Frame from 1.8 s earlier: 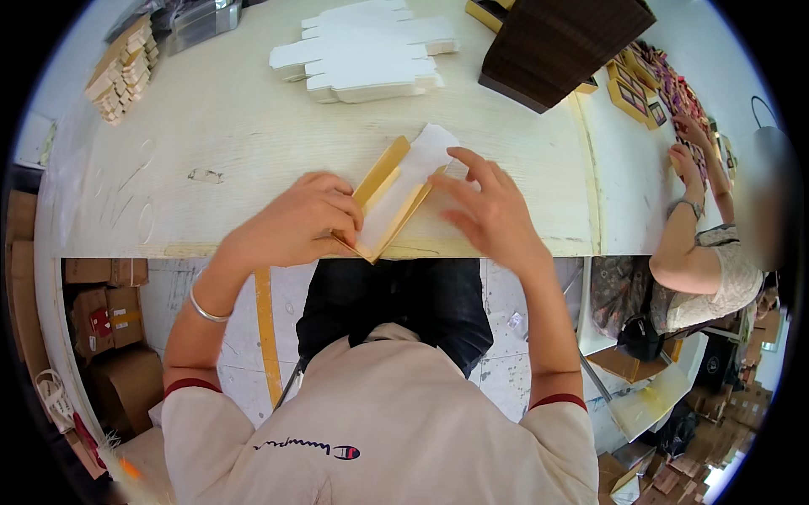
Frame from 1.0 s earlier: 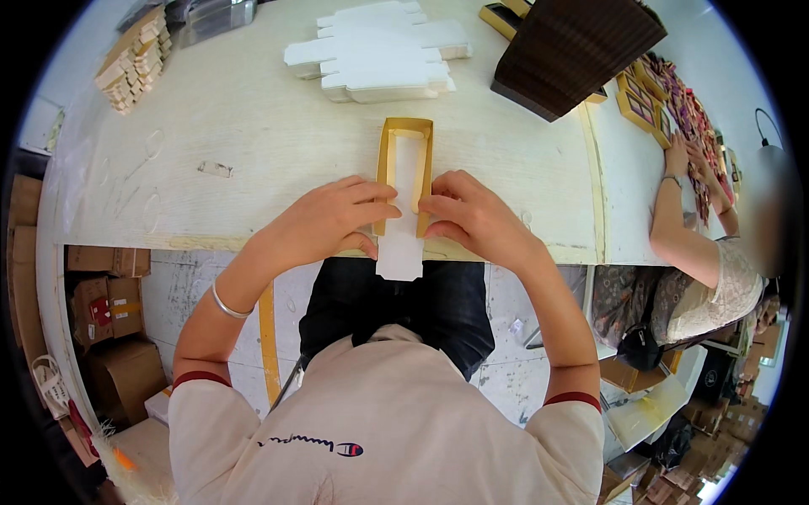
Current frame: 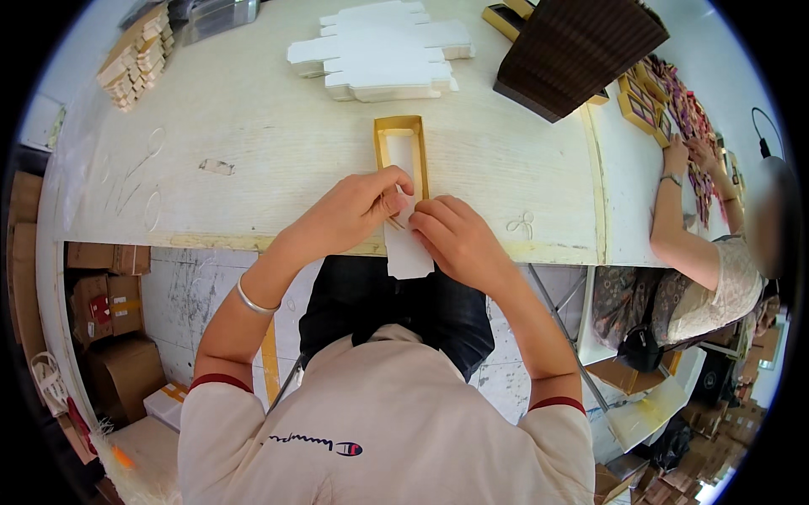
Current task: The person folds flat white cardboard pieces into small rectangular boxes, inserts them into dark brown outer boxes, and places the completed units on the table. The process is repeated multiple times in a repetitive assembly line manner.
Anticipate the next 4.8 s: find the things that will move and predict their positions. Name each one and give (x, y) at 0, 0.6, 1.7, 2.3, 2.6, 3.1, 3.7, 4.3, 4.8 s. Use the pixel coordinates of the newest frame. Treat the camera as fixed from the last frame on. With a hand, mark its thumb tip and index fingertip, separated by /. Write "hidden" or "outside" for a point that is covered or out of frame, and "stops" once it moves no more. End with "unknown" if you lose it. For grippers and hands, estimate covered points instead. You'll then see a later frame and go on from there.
gold and white cardboard box: (402, 179) (409, 208) (400, 189) (401, 217) (407, 198) (405, 200) (414, 225) (399, 221) (398, 202)
dark brown plastic tray: hidden hidden hidden outside outside (661, 17) (448, 217) (411, 209) (405, 195)
left hand: (408, 202)/(402, 199) (405, 257)/(405, 245) (399, 244)/(394, 235) (359, 223)/(399, 153) (376, 235)/(384, 162) (375, 233)/(381, 163) (389, 242)/(410, 169) (383, 243)/(411, 167) (402, 243)/(421, 165)
right hand: (422, 244)/(411, 219) (421, 266)/(406, 238) (417, 251)/(412, 233) (467, 216)/(439, 198) (644, 23)/(642, 12) (671, 37)/(649, 24) (463, 179)/(456, 196) (454, 248)/(434, 215) (457, 240)/(423, 215)

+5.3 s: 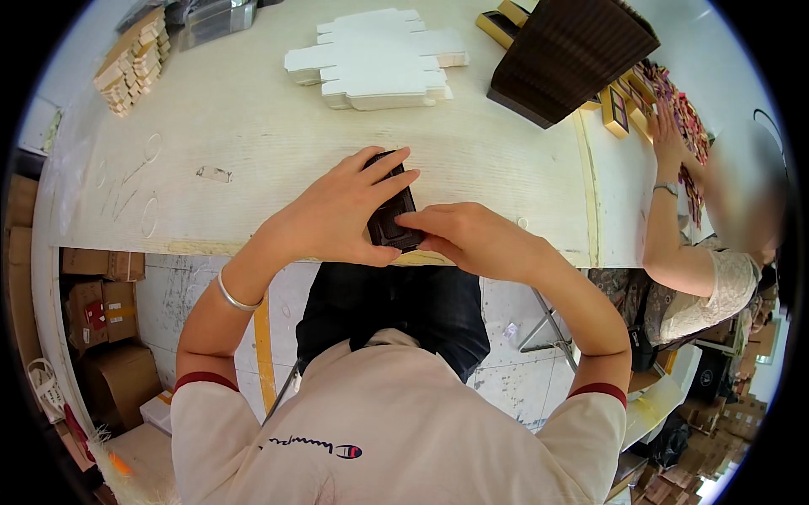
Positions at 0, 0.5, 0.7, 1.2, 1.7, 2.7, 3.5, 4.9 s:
gold and white cardboard box: (388, 207) (383, 211) (384, 213) (376, 208) (445, 221) (594, 149) (594, 149) hidden
dark brown plastic tray: (392, 202) (386, 208) (388, 210) (378, 203) (450, 216) (604, 145) (604, 145) hidden
gold and white cardboard box: hidden hidden hidden hidden hidden (372, 55) (379, 49) (387, 210)
left hand: (392, 251)/(414, 174) (413, 252)/(396, 180) (411, 248)/(391, 186) (400, 241)/(399, 183) (365, 205)/(365, 160) (367, 86)/(360, 78) (351, 68)/(353, 63) (365, 237)/(357, 215)
right hand: (429, 254)/(404, 228) (427, 246)/(424, 222) (420, 244)/(418, 223) (414, 255)/(418, 218) (457, 269)/(481, 215) (533, 194)/(548, 173) (461, 214)/(480, 187) (392, 274)/(380, 234)

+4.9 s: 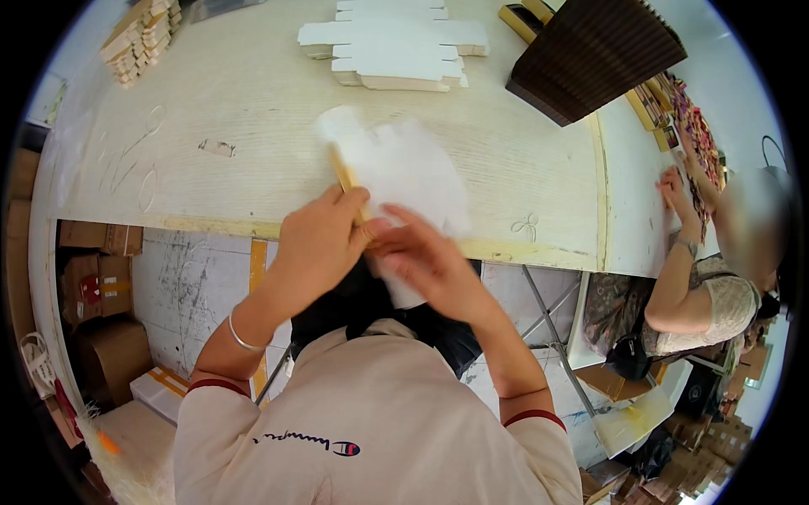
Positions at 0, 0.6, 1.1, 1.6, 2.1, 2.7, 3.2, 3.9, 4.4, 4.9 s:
gold and white cardboard box: (394, 196) (393, 202) (397, 210) (404, 180) (405, 194) (403, 190) (405, 171) (411, 175) (414, 186) (396, 187)
left hand: (370, 222)/(363, 199) (369, 182)/(380, 186) (373, 224)/(375, 215) (392, 220)/(380, 201) (370, 259)/(390, 229) (396, 242)/(385, 233) (382, 227)/(392, 202) (380, 231)/(379, 225) (364, 240)/(365, 226) (388, 247)/(391, 220)
right hand: (395, 262)/(386, 220) (419, 233)/(415, 221) (404, 254)/(408, 240) (405, 237)/(397, 212) (401, 246)/(413, 235) (428, 269)/(404, 230) (407, 234)/(417, 211) (403, 246)/(408, 238) (421, 231)/(425, 217) (431, 239)/(422, 217)

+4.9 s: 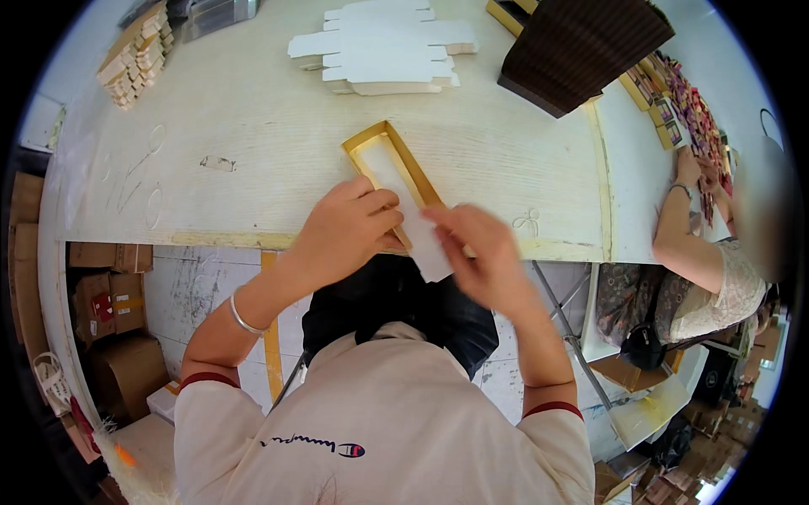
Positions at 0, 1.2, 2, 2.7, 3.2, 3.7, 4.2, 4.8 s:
gold and white cardboard box: (396, 189) (401, 174) (401, 171) (412, 185) (395, 173) (406, 176) (370, 197) (383, 213)
dark brown plastic tray: hidden hidden hidden hidden outside outside (442, 203) (402, 205)
left hand: (392, 250)/(393, 223) (412, 218)/(410, 197) (393, 216)/(392, 205) (376, 240)/(373, 208) (351, 232)/(354, 177) (379, 227)/(363, 163) (369, 228)/(380, 148) (373, 229)/(391, 159)
right hand: (433, 240)/(423, 218) (418, 231)/(421, 205) (413, 220)/(409, 212) (584, 166)/(575, 154) (630, 127)/(643, 109) (655, 18)/(666, 20) (451, 184)/(463, 188) (443, 253)/(424, 187)

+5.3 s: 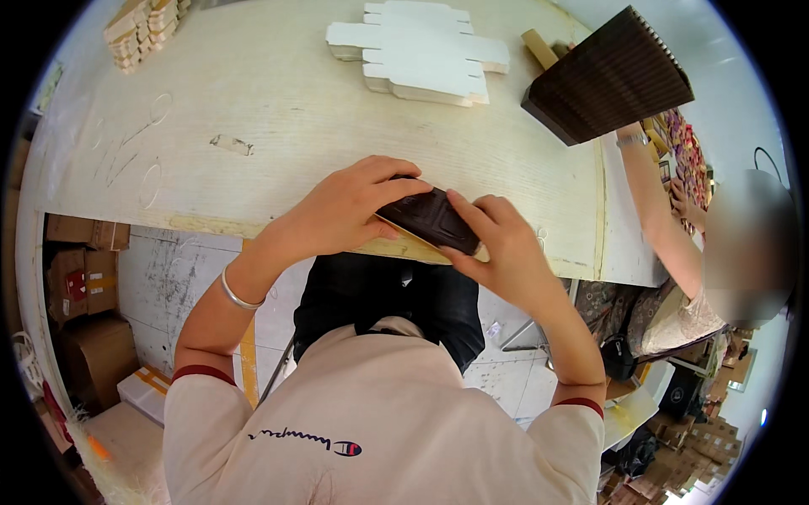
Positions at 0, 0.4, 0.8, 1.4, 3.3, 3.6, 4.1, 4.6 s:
gold and white cardboard box: (422, 225) (412, 212) (413, 202) (426, 216) (603, 190) stops
dark brown plastic tray: (430, 218) (419, 206) (417, 197) (429, 210) (612, 187) stops
gold and white cardboard box: (418, 48) (418, 48) (418, 48) (418, 48) (397, 188) (401, 199) (405, 216) (399, 221)
left hand: (390, 229)/(425, 185) (410, 253)/(429, 179) (411, 239)/(427, 176) (395, 237)/(422, 174) (392, 249)/(399, 233) (386, 258)/(389, 248) (373, 235)/(375, 220) (384, 194)/(399, 196)
right hand: (452, 252)/(453, 198) (461, 246)/(449, 218) (430, 257)/(430, 220) (433, 250)/(432, 216) (430, 249)/(436, 229) (425, 264)/(426, 251) (411, 283)/(403, 239) (420, 255)/(424, 239)

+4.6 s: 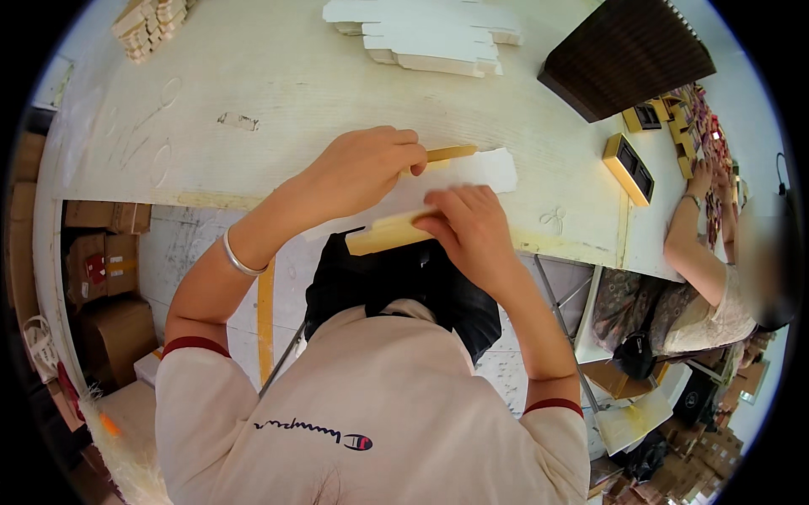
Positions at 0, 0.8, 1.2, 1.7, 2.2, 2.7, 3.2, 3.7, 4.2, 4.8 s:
gold and white cardboard box: (411, 198) (407, 193) (412, 192) (422, 189) (418, 184) (415, 182) (419, 167) (416, 162) (420, 161) (425, 194)
left hand: (392, 169)/(407, 171) (385, 234)/(384, 208) (365, 177)/(387, 144) (374, 240)/(403, 227) (408, 249)/(404, 235) (408, 241)/(407, 228) (398, 230)/(405, 199) (404, 226)/(414, 207) (405, 230)/(407, 218) (388, 216)/(387, 206)
right hand: (429, 233)/(434, 216) (425, 227)/(432, 219) (445, 220)/(454, 215) (418, 249)/(425, 238) (422, 248)/(425, 235) (434, 257)/(424, 227) (424, 236)/(428, 214) (423, 232)/(430, 203) (422, 234)/(423, 219) (444, 228)/(441, 199)

